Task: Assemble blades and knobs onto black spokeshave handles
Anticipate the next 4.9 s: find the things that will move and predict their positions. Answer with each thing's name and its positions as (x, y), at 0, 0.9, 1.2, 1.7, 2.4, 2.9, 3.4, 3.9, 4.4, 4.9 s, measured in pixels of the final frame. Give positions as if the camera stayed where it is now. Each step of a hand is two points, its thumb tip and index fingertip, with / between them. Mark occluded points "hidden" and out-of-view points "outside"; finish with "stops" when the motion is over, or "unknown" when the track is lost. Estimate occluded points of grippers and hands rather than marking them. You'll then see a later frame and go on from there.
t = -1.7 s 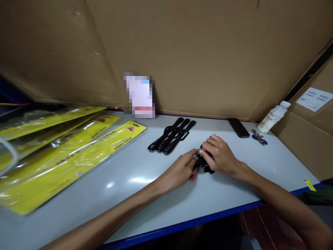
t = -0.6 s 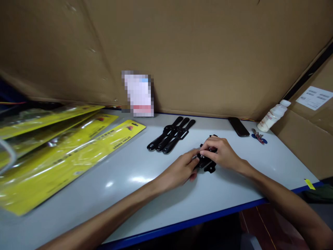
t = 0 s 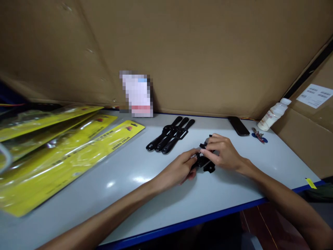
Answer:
black spokeshave with blade and screw: (201, 159) (202, 160) (201, 160) (201, 160) (201, 155) (194, 156) (195, 158) (194, 155) stops
left hand: (199, 157)/(205, 159) (199, 158)/(205, 158) (199, 158)/(204, 158) (199, 159)/(205, 158) (197, 155)/(201, 149) (192, 153)/(183, 165) (192, 158)/(184, 168) (193, 156)/(179, 163) (193, 156)/(181, 165) (195, 148)/(174, 159)
right hand: (200, 150)/(210, 160) (199, 152)/(206, 162) (200, 152)/(208, 163) (201, 151)/(209, 162) (210, 143)/(207, 146) (203, 157)/(198, 154) (201, 156)/(205, 161) (195, 168)/(199, 151) (196, 164)/(202, 154) (203, 160)/(193, 148)

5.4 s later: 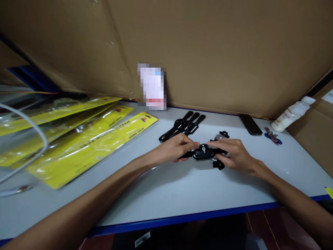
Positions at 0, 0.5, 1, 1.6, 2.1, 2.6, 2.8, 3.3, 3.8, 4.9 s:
black spokeshave with blade and screw: (203, 152) (204, 154) (203, 154) (204, 154) (204, 153) (206, 152) (205, 158) (205, 157) (207, 149) (231, 124)
left hand: (205, 146)/(185, 157) (204, 146)/(191, 163) (203, 147)/(192, 162) (203, 148)/(192, 162) (202, 147)/(192, 162) (205, 146)/(194, 162) (208, 150)/(194, 166) (209, 149)/(195, 164) (205, 144)/(194, 160) (180, 132)/(185, 124)
right hand: (216, 152)/(204, 147) (214, 154)/(203, 148) (213, 154)/(202, 148) (215, 154)/(203, 147) (216, 154)/(202, 147) (220, 150)/(210, 139) (213, 157)/(205, 152) (208, 158)/(209, 155) (219, 137)/(225, 150) (240, 120)/(241, 127)

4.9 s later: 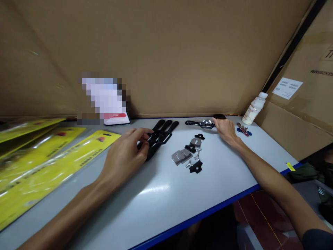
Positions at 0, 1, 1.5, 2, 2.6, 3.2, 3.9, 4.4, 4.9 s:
black spokeshave handle: (164, 138) (164, 138) (164, 137) (165, 143) (166, 143) (158, 137) (165, 143) (178, 146) (172, 144)
gray steel blade: (196, 142) (196, 142) (196, 142) (196, 142) (196, 142) (196, 142) (205, 144) (201, 142) (187, 142)
left hand: (148, 143)/(154, 133) (155, 144)/(158, 144) (156, 149)/(158, 148) (157, 152)/(156, 149) (168, 146)/(159, 146) (162, 137)/(160, 147) (164, 139)/(164, 153) (175, 143)/(170, 159) (169, 140)/(167, 154)
right hand: (213, 119)/(216, 125) (213, 120)/(216, 126) (213, 125)/(216, 129) (214, 124)/(216, 126) (206, 130)/(204, 132) (203, 136)/(197, 135) (205, 148)/(203, 140) (197, 142)/(204, 143) (184, 146)/(194, 149)

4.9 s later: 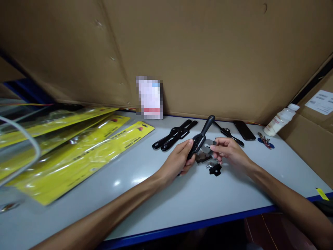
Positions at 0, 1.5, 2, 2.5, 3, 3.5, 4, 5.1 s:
black spokeshave handle: (197, 144) (200, 145) (199, 145) (201, 147) (202, 149) (205, 161) (208, 161) (206, 152)
gray steel blade: (210, 144) (198, 144) (197, 143) (200, 145) (201, 147) (202, 155) (202, 154) (202, 147)
black cap plate: (220, 140) (220, 140) (220, 140) (220, 140) (225, 138) (209, 162) (209, 161) (206, 153)
left hand: (196, 140)/(193, 152) (201, 145)/(196, 156) (200, 145)/(196, 155) (202, 147)/(198, 158) (200, 149)/(199, 159) (206, 161)/(201, 171) (207, 160)/(200, 169) (204, 152)/(198, 162)
right hand: (209, 148)/(217, 152) (225, 130)/(222, 134) (224, 139)/(222, 142) (219, 144)/(220, 141) (223, 139)/(222, 135) (210, 161)/(208, 161) (212, 149)/(211, 148) (226, 155)/(218, 153)

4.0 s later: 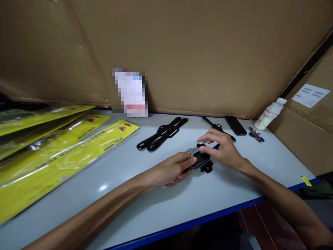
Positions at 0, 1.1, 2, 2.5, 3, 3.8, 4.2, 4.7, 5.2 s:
black spokeshave handle: (199, 158) (196, 150) (198, 153) (199, 157) (197, 159) stops
gray steel blade: (192, 151) (192, 145) (193, 149) (192, 151) (191, 151) (193, 151) stops
black cap plate: (200, 158) (196, 150) (198, 154) (200, 159) (197, 161) stops
small silver thumb screw: hidden (212, 150) (210, 156) (198, 152) hidden hidden hidden hidden hidden
left hand: (198, 157)/(191, 167) (194, 150)/(188, 160) (195, 153)/(190, 164) (198, 156)/(193, 165) (197, 157)/(193, 166) (195, 155)/(200, 158) (192, 155)/(195, 160) (193, 155)/(198, 159) (194, 156)/(198, 161)
right hand: (203, 146)/(201, 145) (218, 151)/(210, 150) (210, 152)/(215, 153) (198, 151)/(201, 154) (200, 152)/(199, 159) (195, 152)/(198, 156) (196, 150)/(199, 155) (193, 152)/(198, 157) (196, 148)/(199, 154)

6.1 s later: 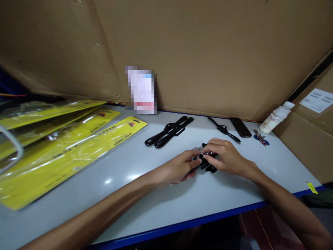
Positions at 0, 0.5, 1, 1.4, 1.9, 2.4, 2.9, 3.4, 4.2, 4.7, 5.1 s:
left hand: (204, 160)/(205, 162) (206, 165)/(207, 160) stops
right hand: (205, 155)/(202, 157) (204, 155)/(200, 158) (203, 156)/(201, 158) (204, 158)/(200, 154) (202, 153)/(214, 163) (205, 159)/(203, 157) (203, 160)/(199, 158) (205, 157)/(201, 159) (205, 153)/(208, 158) (201, 158)/(205, 167) (204, 154)/(207, 154)

